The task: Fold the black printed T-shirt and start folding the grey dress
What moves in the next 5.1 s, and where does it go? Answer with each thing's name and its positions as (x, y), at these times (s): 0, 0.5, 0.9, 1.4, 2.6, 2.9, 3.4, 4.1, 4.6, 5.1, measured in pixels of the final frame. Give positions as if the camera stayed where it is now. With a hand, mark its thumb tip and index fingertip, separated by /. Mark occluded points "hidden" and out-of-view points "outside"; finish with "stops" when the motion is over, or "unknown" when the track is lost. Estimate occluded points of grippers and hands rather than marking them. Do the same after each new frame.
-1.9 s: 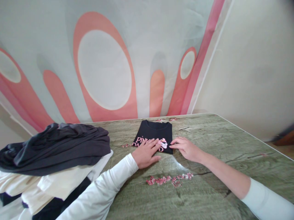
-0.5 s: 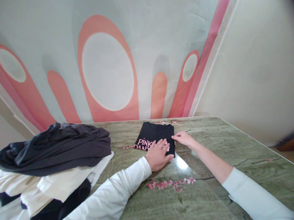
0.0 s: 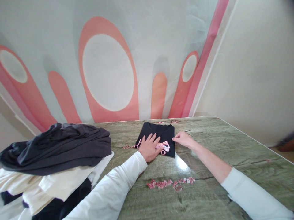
black printed T-shirt: (156, 139) (156, 139) (157, 140) (159, 141) (164, 143) (169, 143) (170, 142) (203, 130) (212, 130) (214, 131)
left hand: (163, 147)/(161, 138) (164, 150)/(161, 140) (153, 143)/(150, 135) (166, 152)/(159, 141) (149, 138)/(147, 131) (147, 136)/(146, 131) unknown
right hand: (173, 138)/(177, 142) (164, 143)/(164, 135) (167, 143)/(165, 134) (168, 140)/(169, 134) (172, 140)/(169, 133) (183, 134)/(185, 131) (179, 131)/(182, 137) (215, 128)/(217, 130) (228, 129)/(231, 130) unknown

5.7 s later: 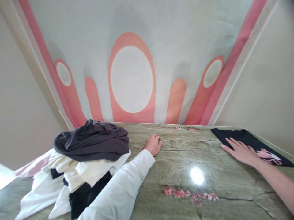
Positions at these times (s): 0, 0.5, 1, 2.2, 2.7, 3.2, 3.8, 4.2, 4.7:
dark grey dress: (94, 141) (100, 143) (102, 140) (160, 147) (171, 155) (166, 150) (162, 148) (156, 154) (159, 154)
left hand: (162, 142)/(161, 139) (117, 126)/(109, 117) (88, 124)/(84, 124) (153, 124)/(153, 125) (173, 153)/(176, 145) (159, 124)/(165, 128) (152, 121)/(158, 124) (143, 132)/(146, 129) (160, 136)/(163, 133)
right hand: (223, 146)/(226, 139) (223, 146)/(223, 139) (203, 152)/(201, 146) unknown

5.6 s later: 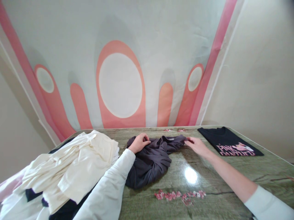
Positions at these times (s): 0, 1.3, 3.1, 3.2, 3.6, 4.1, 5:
dark grey dress: (151, 159) (152, 161) (174, 133) (188, 116) (218, 98) (181, 171) (158, 165)
left hand: (150, 142)/(149, 141) (154, 146)/(153, 145) (148, 101)/(150, 101) (151, 84)/(152, 83) (164, 63)/(163, 62) (160, 127)/(158, 126) (136, 137)/(136, 133)
right hand: (185, 142)/(182, 140) (187, 141)/(188, 141) (219, 98)/(217, 96) (246, 73)/(242, 70) unknown

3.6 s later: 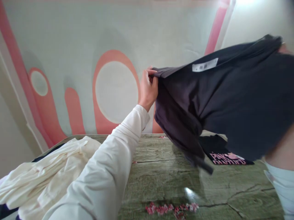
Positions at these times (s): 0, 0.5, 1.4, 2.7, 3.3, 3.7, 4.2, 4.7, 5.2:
dark grey dress: (207, 109) (174, 182) (151, 175) (158, 161) (158, 174) (156, 173) (157, 169) (163, 157) (168, 180)
left hand: (157, 75)/(156, 74) (154, 134)/(152, 134) (130, 144)/(130, 140) (120, 111)/(122, 109) (144, 172)/(143, 160) (139, 167)/(141, 155) outside/(152, 197) (140, 165)/(141, 166) (108, 167)/(110, 155)

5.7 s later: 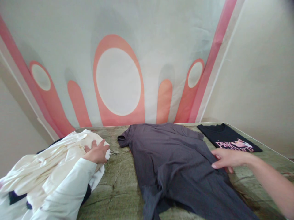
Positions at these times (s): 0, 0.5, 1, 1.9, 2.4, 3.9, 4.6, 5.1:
dark grey dress: (175, 167) (176, 166) (171, 165) (165, 164) (164, 164) stops
pile of cream and white clothes: (50, 171) (70, 161) stops
left hand: (103, 159)/(110, 149) (144, 161)/(147, 154) (152, 178)/(148, 180) (143, 126)/(143, 126) (143, 127)/(142, 127) (145, 126)/(147, 124) (152, 131)/(150, 127) (145, 128)/(141, 126)
right hand: (215, 168)/(211, 165) (213, 167)/(220, 168) (194, 135)/(194, 133) (170, 124)/(171, 125) (171, 126)/(171, 126) (172, 125)/(169, 124) (168, 126)/(168, 125) (169, 126)/(170, 123)

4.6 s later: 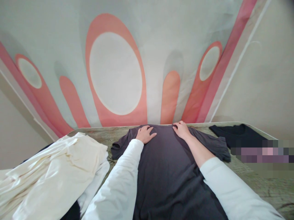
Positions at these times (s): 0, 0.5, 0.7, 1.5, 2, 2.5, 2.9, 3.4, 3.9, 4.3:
dark grey dress: (170, 172) (169, 172) (169, 173) (169, 173) (169, 173) (170, 174) (172, 174) (173, 173) (174, 178) (175, 183)
left hand: (156, 133)/(154, 128) (148, 129)/(142, 126) (150, 130)/(147, 126) (150, 131)/(147, 127) (151, 131)/(150, 127) (152, 131)/(149, 126) (163, 137)/(162, 130) (180, 144)/(177, 135) (163, 170)/(163, 154) (161, 171)/(163, 157)
right hand: (174, 127)/(174, 125) (176, 126)/(176, 124) (175, 128)/(174, 128) (174, 129)/(173, 126) (175, 129)/(174, 127) (186, 143)/(182, 135) (213, 136)/(212, 131) (219, 132)/(216, 129) (206, 145)/(213, 152) (217, 144)/(217, 143)

